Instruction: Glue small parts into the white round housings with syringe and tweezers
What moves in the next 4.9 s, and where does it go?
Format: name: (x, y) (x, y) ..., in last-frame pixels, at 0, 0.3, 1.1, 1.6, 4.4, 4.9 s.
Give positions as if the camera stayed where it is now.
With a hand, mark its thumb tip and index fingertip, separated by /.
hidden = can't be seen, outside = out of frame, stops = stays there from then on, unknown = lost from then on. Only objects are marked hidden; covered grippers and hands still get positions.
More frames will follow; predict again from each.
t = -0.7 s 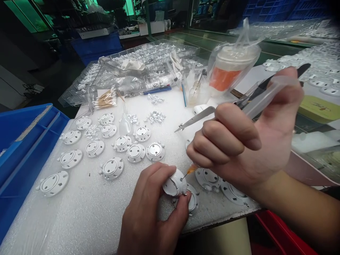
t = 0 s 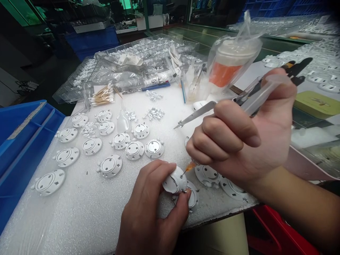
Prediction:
clear syringe with orange needle: (242, 118) (244, 117) (262, 119) (280, 88) (224, 180) (224, 180)
metal tweezers: (196, 114) (196, 114) (196, 114) (196, 114) (211, 105) (206, 109)
left hand: (177, 190)/(174, 168) (177, 189)/(175, 168) (176, 189)/(175, 168) (174, 185)/(168, 164) unknown

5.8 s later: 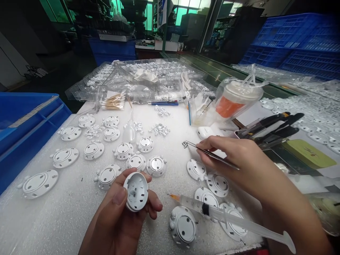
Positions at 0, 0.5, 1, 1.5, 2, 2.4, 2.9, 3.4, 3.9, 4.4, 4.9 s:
metal tweezers: (214, 155) (214, 155) (214, 155) (215, 155) (224, 162) (211, 173) (213, 173) (212, 172) (224, 166) (193, 173) (194, 174)
white round housing: (135, 191) (136, 192) (135, 193) (135, 193) (156, 195) (158, 198) (158, 199) (158, 200) (152, 199) (164, 197) (165, 197)
left hand: (130, 175)/(138, 173) (131, 174)/(137, 172) (131, 176)/(138, 173) (132, 174)/(138, 173) (168, 201)/(151, 176) (170, 203)/(151, 177) (170, 205)/(150, 177) (172, 207)/(150, 176) (168, 205)/(139, 175) (179, 205)/(152, 173) (173, 206)/(152, 172)
right hand: (203, 154)/(203, 158) (203, 153)/(204, 159) (201, 154)/(203, 158) (202, 154)/(201, 157) (205, 165)/(218, 170) (199, 176)/(207, 181) (198, 175)/(209, 183) (197, 173)/(208, 181) (206, 156)/(189, 158) (174, 194)/(173, 184) (173, 193)/(175, 187)

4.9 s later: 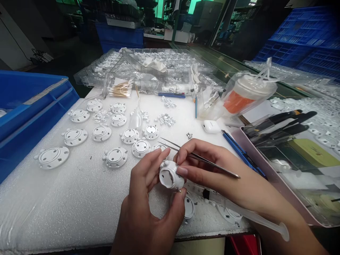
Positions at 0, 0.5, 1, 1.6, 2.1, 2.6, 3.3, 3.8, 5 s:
clear syringe with orange needle: (225, 203) (225, 203) (225, 203) (225, 203) (225, 203) (225, 203) (225, 203) (225, 203) (252, 152)
metal tweezers: (199, 158) (199, 158) (198, 156) (199, 156) (233, 135) (268, 114) (224, 130) stops
white round housing: (171, 175) (171, 175) (171, 175) (172, 175) (110, 173) (88, 155) stops
white round housing: (189, 208) (189, 208) (189, 208) (189, 208) (189, 208) (189, 208) (189, 208) (185, 207) (187, 198)
left hand: (176, 186)/(159, 154) (175, 189)/(159, 154) (176, 188)/(160, 154) (175, 186)/(159, 153) (123, 176)/(96, 152) (104, 159)/(89, 138) (176, 209)/(167, 169) (183, 210)/(182, 177) (182, 202)/(186, 192)
right hand: (178, 173)/(180, 168) (175, 169)/(177, 167) (175, 165)/(175, 163) (180, 164)/(177, 164) unknown

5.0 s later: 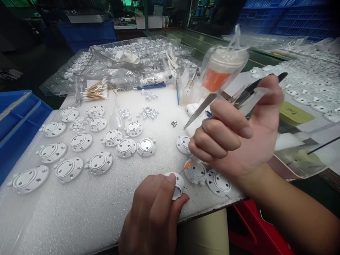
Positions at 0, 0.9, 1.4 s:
clear syringe with orange needle: (226, 125) (216, 133) (215, 134)
left hand: (174, 189)/(170, 179) (174, 191)/(177, 193) (174, 192)/(178, 194)
right hand: (266, 67)/(245, 129) (250, 80)/(237, 132) (244, 84)/(236, 131)

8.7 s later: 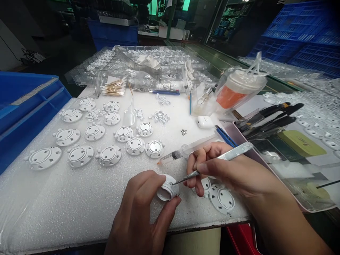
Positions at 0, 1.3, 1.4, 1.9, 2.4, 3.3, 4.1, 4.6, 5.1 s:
metal tweezers: (214, 163) (209, 160) (209, 160) (210, 160) (218, 163) (200, 180) (201, 179) (221, 152) (235, 132)
white round housing: (167, 188) (167, 186) (167, 186) (166, 187) (167, 187) (165, 189) (166, 190) (167, 188) (155, 184)
right hand: (195, 168)/(203, 173) (186, 162)/(200, 171) (186, 161)/(199, 169) (189, 160)/(206, 168) (209, 158)/(220, 168) (176, 189)/(174, 187) (173, 186)/(167, 181) unknown

